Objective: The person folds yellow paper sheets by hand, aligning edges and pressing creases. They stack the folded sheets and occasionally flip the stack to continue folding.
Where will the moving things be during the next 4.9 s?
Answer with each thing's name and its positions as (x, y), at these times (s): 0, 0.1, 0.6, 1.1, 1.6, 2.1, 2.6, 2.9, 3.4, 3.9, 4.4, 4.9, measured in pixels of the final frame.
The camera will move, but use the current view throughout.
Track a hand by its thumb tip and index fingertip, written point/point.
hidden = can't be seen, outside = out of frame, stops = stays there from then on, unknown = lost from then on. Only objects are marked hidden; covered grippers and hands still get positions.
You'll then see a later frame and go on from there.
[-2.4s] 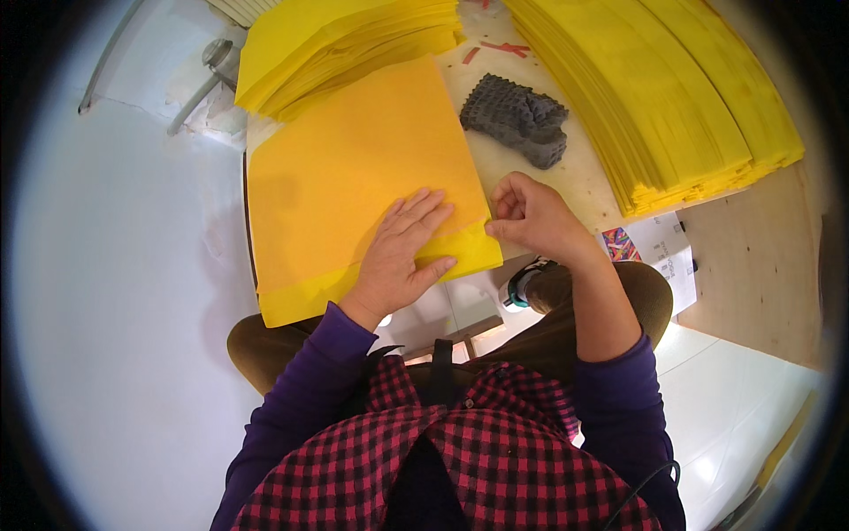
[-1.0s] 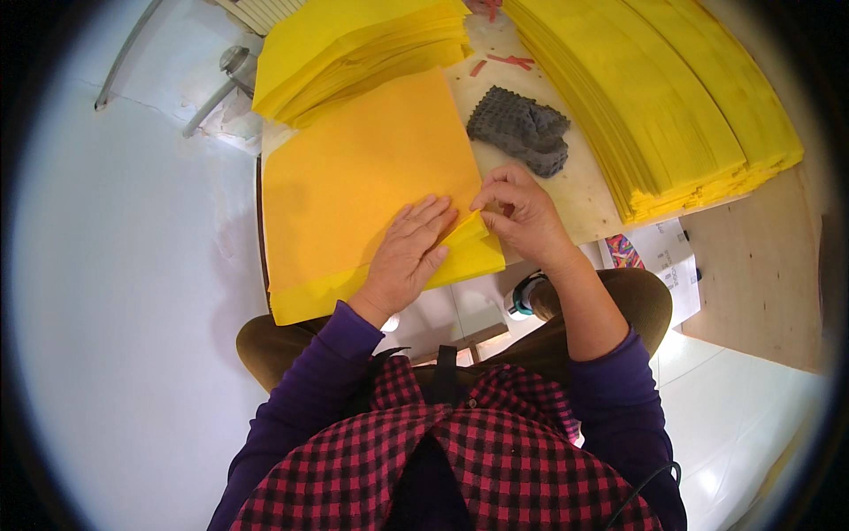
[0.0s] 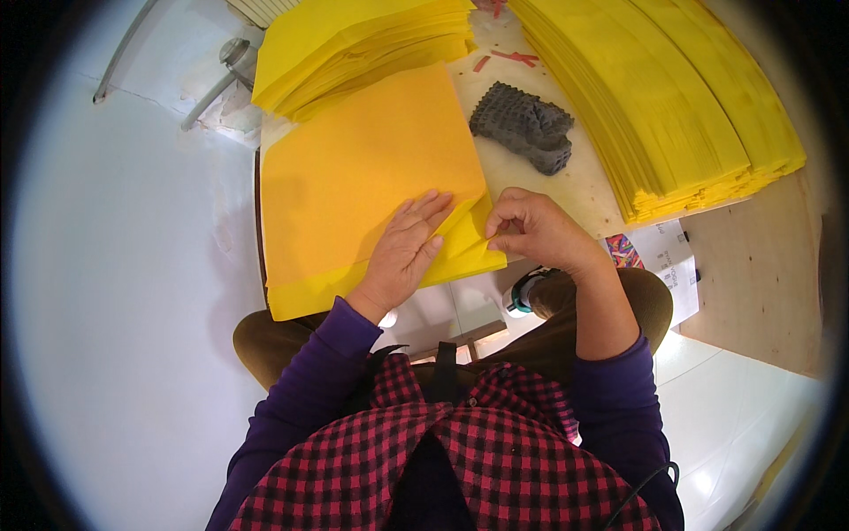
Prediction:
left hand: (442, 240)/(452, 206) (442, 241)/(452, 206) (443, 241)/(453, 209) (445, 243)/(453, 210) (455, 268)/(454, 207) (452, 256)/(450, 207) (448, 251)/(448, 207) unknown
right hand: (496, 247)/(495, 235) (494, 243)/(495, 234) (486, 232)/(490, 226) (481, 226)/(487, 222) (475, 221)/(484, 216) (471, 219)/(478, 217) (486, 244)/(483, 224) (478, 237)/(477, 221) (489, 232)/(478, 220) (479, 223)/(477, 215) stops

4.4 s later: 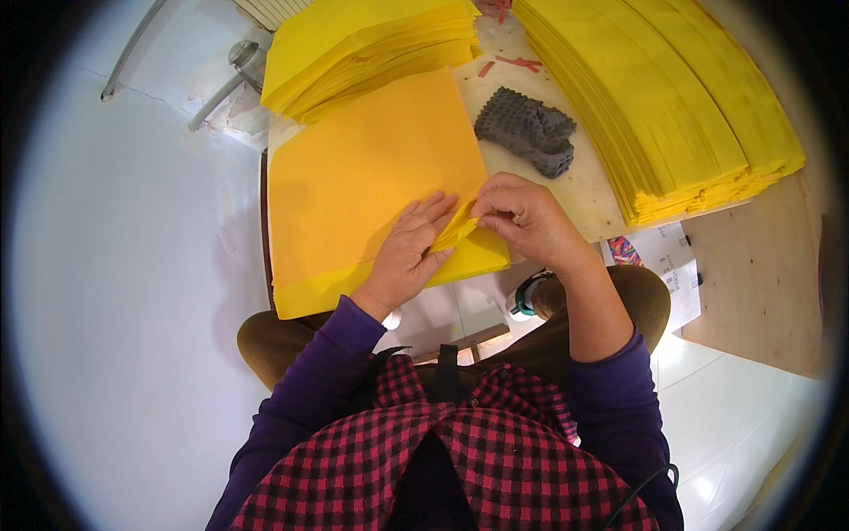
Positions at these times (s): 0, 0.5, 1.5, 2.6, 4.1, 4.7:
left hand: (450, 250)/(454, 210) (449, 255)/(455, 210) (442, 237)/(449, 218) (442, 235)/(449, 215) (445, 241)/(452, 213) (456, 268)/(454, 211)
right hand: (483, 223)/(481, 215) (488, 225)/(483, 217) (507, 239)/(502, 229) (502, 246)/(502, 237) (479, 228)/(478, 225) (474, 219)/(473, 215)

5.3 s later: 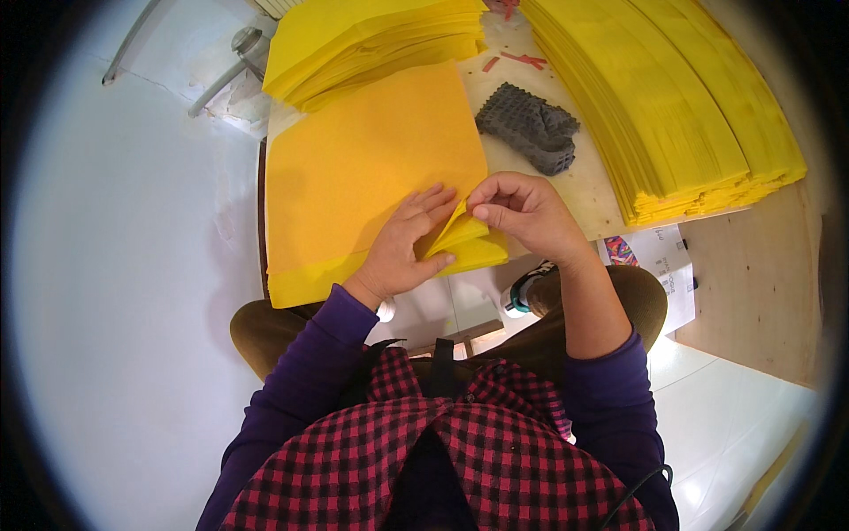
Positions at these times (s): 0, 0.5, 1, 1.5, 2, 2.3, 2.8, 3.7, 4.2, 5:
left hand: (451, 258)/(456, 202) (439, 232)/(447, 206) (440, 232)/(449, 209) (442, 235)/(451, 207) (441, 233)/(450, 210) (445, 241)/(453, 206) (442, 239)/(451, 209) (443, 237)/(451, 211) (451, 256)/(457, 205) (446, 253)/(455, 207)
right hand: (474, 209)/(471, 205) (505, 239)/(501, 224) (499, 239)/(500, 233) (484, 223)/(489, 218) (477, 215)/(473, 214) (476, 208)/(471, 207) (495, 204)/(491, 191) (484, 231)/(492, 231) (482, 228)/(492, 231) (481, 221)/(486, 220)

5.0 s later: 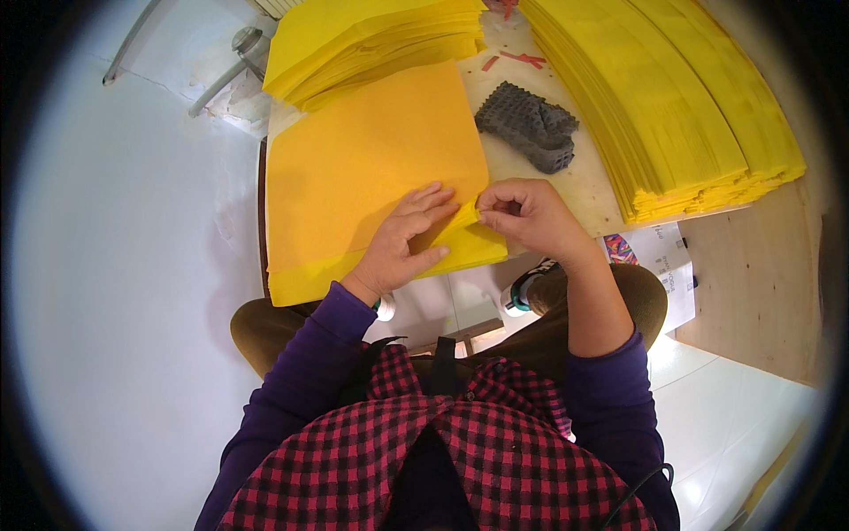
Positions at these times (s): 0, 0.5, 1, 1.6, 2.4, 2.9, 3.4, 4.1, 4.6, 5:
batch of yellow paper sheets with orange top: (377, 183) (378, 182) (376, 182) (369, 180) (359, 183) stops
left hand: (445, 251)/(455, 206) (443, 251)/(455, 204) (437, 233)/(444, 213) (435, 224)/(443, 193) (434, 217)/(440, 184) (438, 220)/(450, 197) (440, 223)/(452, 196) (446, 234)/(455, 198) (443, 238)/(455, 200) (439, 229)/(450, 204)
right hand: (481, 219)/(485, 218) (475, 211)/(481, 212) (512, 200)/(517, 199) (517, 204)/(520, 199) (514, 234)/(513, 222) (510, 239)/(508, 230) (508, 244)/(506, 230) (498, 228)/(502, 223) (499, 217)/(504, 207) (511, 245)/(506, 228)

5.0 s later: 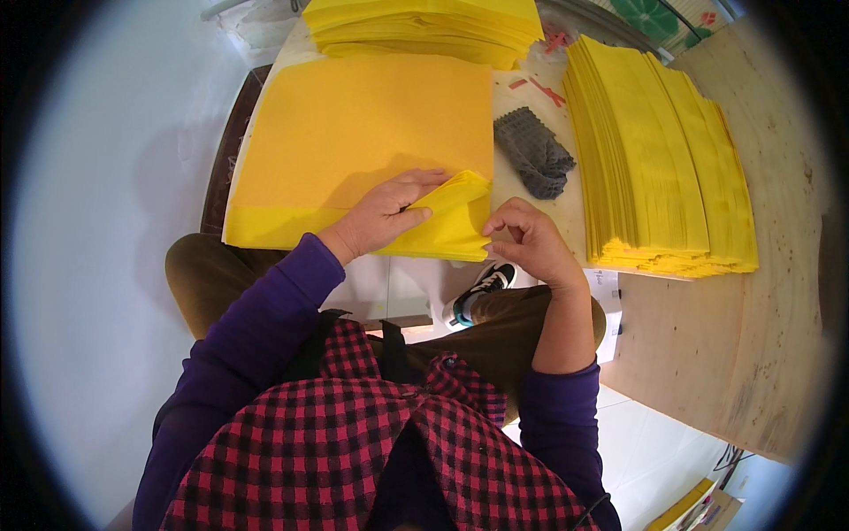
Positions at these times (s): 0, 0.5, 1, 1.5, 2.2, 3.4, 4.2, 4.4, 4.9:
left hand: (429, 214)/(445, 195) (430, 215)/(446, 194) (431, 219)/(451, 191) (430, 219)/(450, 189) (433, 220)/(450, 190) (431, 230)/(452, 192) (424, 231)/(453, 191) (427, 236)/(459, 190) (398, 235)/(428, 191)
right hand: (489, 250)/(489, 233) (482, 234)/(492, 229) (482, 227)/(489, 225) (480, 212)/(484, 214) (481, 219)/(485, 222) unknown

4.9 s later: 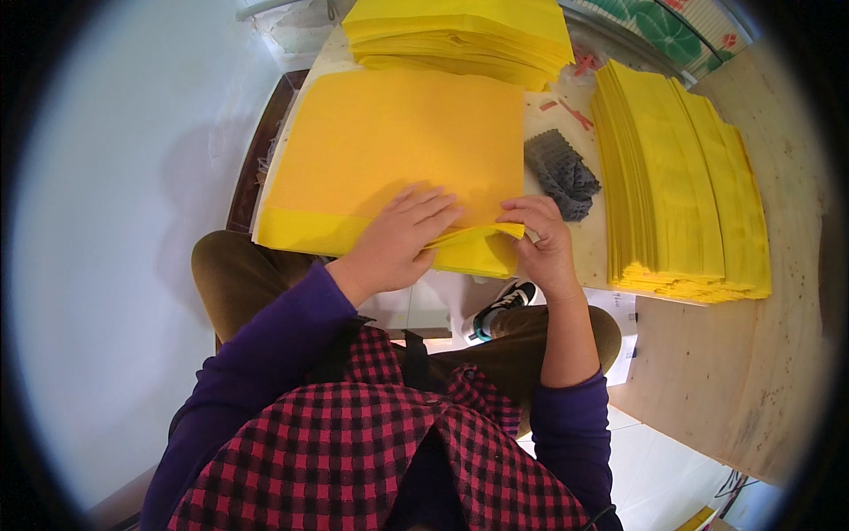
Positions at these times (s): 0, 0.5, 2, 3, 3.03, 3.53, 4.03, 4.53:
batch of yellow paper sheets with orange top: (401, 157) (398, 160) (388, 146) (395, 137) (395, 136) stops
left hand: (428, 247)/(460, 207) (382, 248)/(407, 207) (287, 192)/(291, 184) (289, 167)/(298, 179) (289, 166)/(298, 179) (293, 162)/(298, 178) (297, 163)/(302, 174) (291, 160)/(300, 171)
right hand: (516, 235)/(504, 220) (511, 249)/(507, 216) (525, 213)/(524, 209) (564, 180)/(572, 174) (566, 182)/(578, 175) (585, 186)/(585, 188) (480, 206)/(483, 180) (484, 204)/(483, 187)

